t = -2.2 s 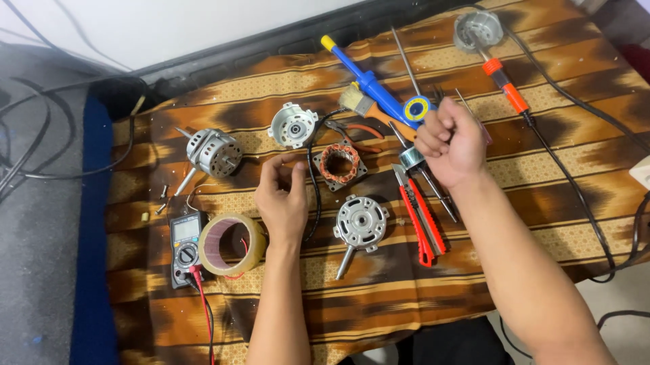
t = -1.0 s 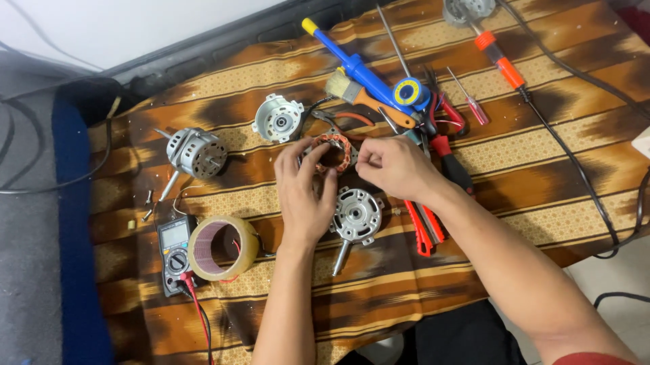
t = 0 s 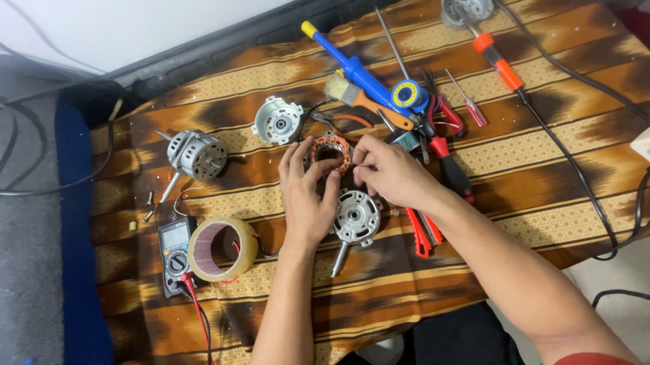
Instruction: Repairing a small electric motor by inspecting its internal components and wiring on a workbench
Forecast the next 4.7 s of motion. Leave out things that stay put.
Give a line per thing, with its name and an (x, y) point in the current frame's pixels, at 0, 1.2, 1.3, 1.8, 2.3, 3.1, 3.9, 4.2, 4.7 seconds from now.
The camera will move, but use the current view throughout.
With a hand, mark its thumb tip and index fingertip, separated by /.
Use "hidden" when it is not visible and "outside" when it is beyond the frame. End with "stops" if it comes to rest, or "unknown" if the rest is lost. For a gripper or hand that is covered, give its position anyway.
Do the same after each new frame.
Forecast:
left hand: (336, 172)/(339, 162) (343, 175)/(346, 167) (343, 175)/(345, 168) (346, 171)/(341, 175) (341, 168)/(343, 170) (339, 168)/(337, 169) (329, 176)/(332, 156) (336, 175)/(354, 160) (341, 172)/(345, 166)
right hand: (362, 170)/(355, 167) (356, 157)/(348, 156) (354, 161)/(347, 159) (344, 169)/(338, 164) (352, 173)/(348, 165) (350, 162)/(354, 171) (349, 161)/(358, 172) (354, 177)/(362, 181) (350, 172)/(355, 180)

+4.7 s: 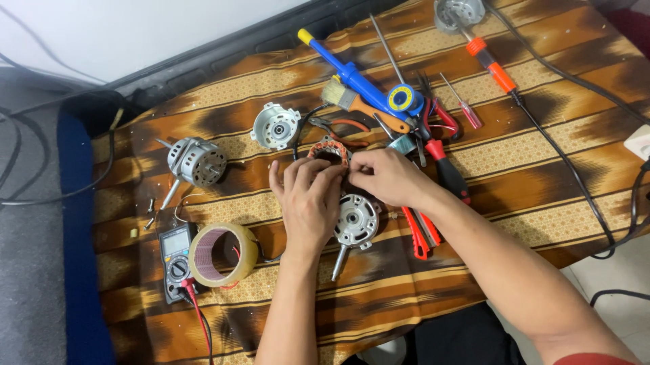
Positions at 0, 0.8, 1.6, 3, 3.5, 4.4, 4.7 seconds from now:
left hand: (338, 177)/(341, 170) (341, 184)/(340, 179) (349, 183)/(347, 180) (337, 175)/(335, 171) (336, 177)/(336, 172) (340, 178)/(342, 171) (341, 183)/(348, 179)
right hand: (347, 176)/(352, 184) (353, 156)/(352, 158) (349, 167)/(342, 164) (355, 166)/(351, 165) (353, 169)/(346, 168) (353, 163)/(357, 169) (350, 163)/(350, 172)

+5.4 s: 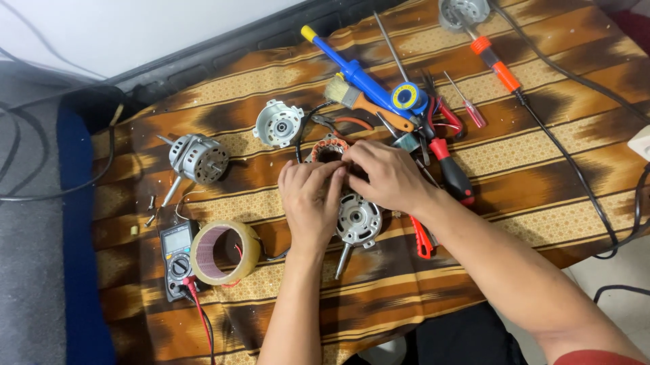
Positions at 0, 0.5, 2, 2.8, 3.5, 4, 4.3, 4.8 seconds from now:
motor stator with copper windings: (330, 154) (330, 155) (332, 158) (332, 160) (334, 160) (338, 168) (337, 175) (275, 176)
red-handled long-nose pliers: (440, 107) (440, 107) (440, 107) (440, 107) (440, 107) (440, 107) (434, 103) (429, 99)
left hand: (342, 170)/(340, 163) (340, 171)/(339, 170) (317, 179)/(322, 159) (321, 175)/(318, 160) (333, 166)/(309, 160) (337, 175)/(316, 166) (332, 177)/(315, 171) (249, 166)/(270, 159)
right hand: (344, 171)/(345, 162) (350, 160)/(345, 163) (345, 165)/(354, 168) (350, 175)/(346, 179) (469, 100)/(395, 140) (400, 115)/(400, 108) (414, 100)/(410, 92) (414, 119)/(438, 117)

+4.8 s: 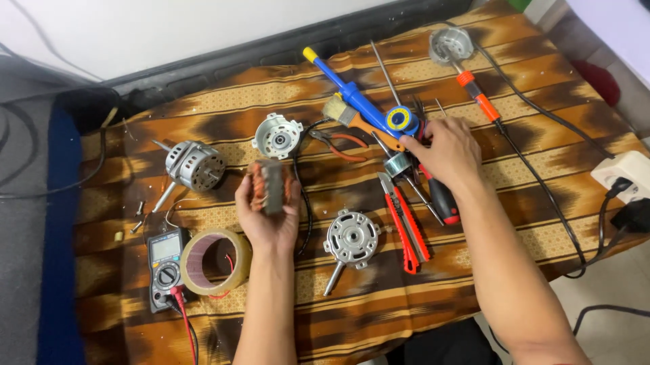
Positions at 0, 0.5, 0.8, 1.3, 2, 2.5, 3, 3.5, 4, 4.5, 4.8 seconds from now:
motor stator with copper windings: (270, 187) (272, 183) (269, 185) (267, 185) (267, 184) (270, 185) (270, 184) (293, 189) (298, 194) (287, 190) (299, 194)
red-handled long-nose pliers: (424, 122) (447, 93) (358, 174) (322, 212) (331, 209) (335, 205) (354, 188) (335, 172) stops
left hand: (246, 175)/(266, 170) (243, 172)/(267, 162) (243, 181)/(240, 172) (239, 183)/(237, 172) (242, 183)/(236, 171) (241, 182)/(241, 172) (245, 173)/(246, 171) (295, 186)/(268, 172) (294, 176)/(280, 174) (283, 179)/(261, 172) (304, 188)/(276, 174)
right hand: (404, 140)/(425, 140) (468, 111)/(455, 103) (384, 165)/(366, 165) (352, 200)/(357, 221) (351, 194)/(361, 217) (350, 198)/(362, 213) (354, 193)/(361, 195) (336, 191)/(332, 185) (326, 207)/(322, 202) (327, 191)/(321, 196) (329, 197)/(328, 198)

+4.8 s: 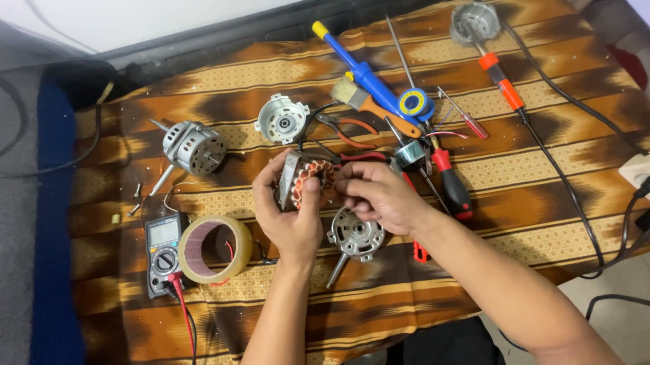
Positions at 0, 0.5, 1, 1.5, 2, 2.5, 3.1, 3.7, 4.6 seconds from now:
motor stator with copper windings: (308, 181) (298, 176) (307, 181) (314, 187) (304, 183) (297, 181) (293, 183) (312, 179) (294, 173)
left hand: (315, 176)/(284, 160) (285, 160)/(276, 158) (314, 176)/(283, 157) (335, 188)/(295, 165) (286, 161)/(285, 163) (277, 161)/(272, 158) (263, 164)/(271, 163) (314, 160)/(298, 159) (348, 183)/(350, 173)
right hand: (339, 185)/(338, 187) (325, 187)/(322, 176) (341, 185)/(337, 189) (341, 187)/(338, 192) (328, 194)/(326, 187) (338, 181)/(329, 185) (349, 182)/(347, 184) (406, 131)/(402, 152) (351, 186)/(355, 176)

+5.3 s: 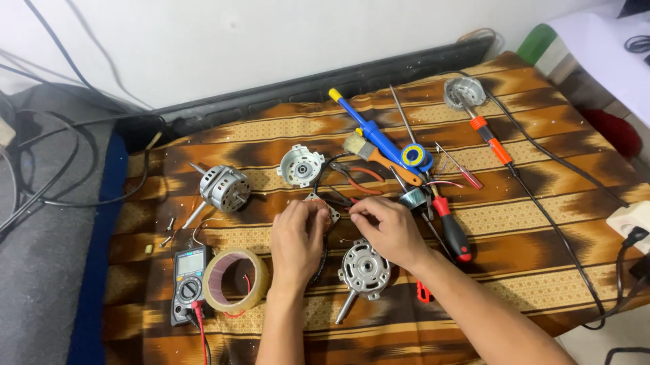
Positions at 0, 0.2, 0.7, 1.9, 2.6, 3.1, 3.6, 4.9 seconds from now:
left hand: (327, 210)/(323, 212) (332, 212)/(329, 214) (312, 208)/(304, 209) (310, 214)/(313, 216) (316, 220)/(317, 220) (316, 221)/(320, 222) (319, 218)/(319, 222) (321, 213)/(324, 213)
right hand: (353, 215)/(349, 212) (349, 216)/(345, 216) (352, 223)/(351, 222) (349, 231)/(351, 229) (344, 233)/(348, 234) (340, 233)/(342, 232) (338, 230)/(333, 229) (335, 220)/(326, 193)

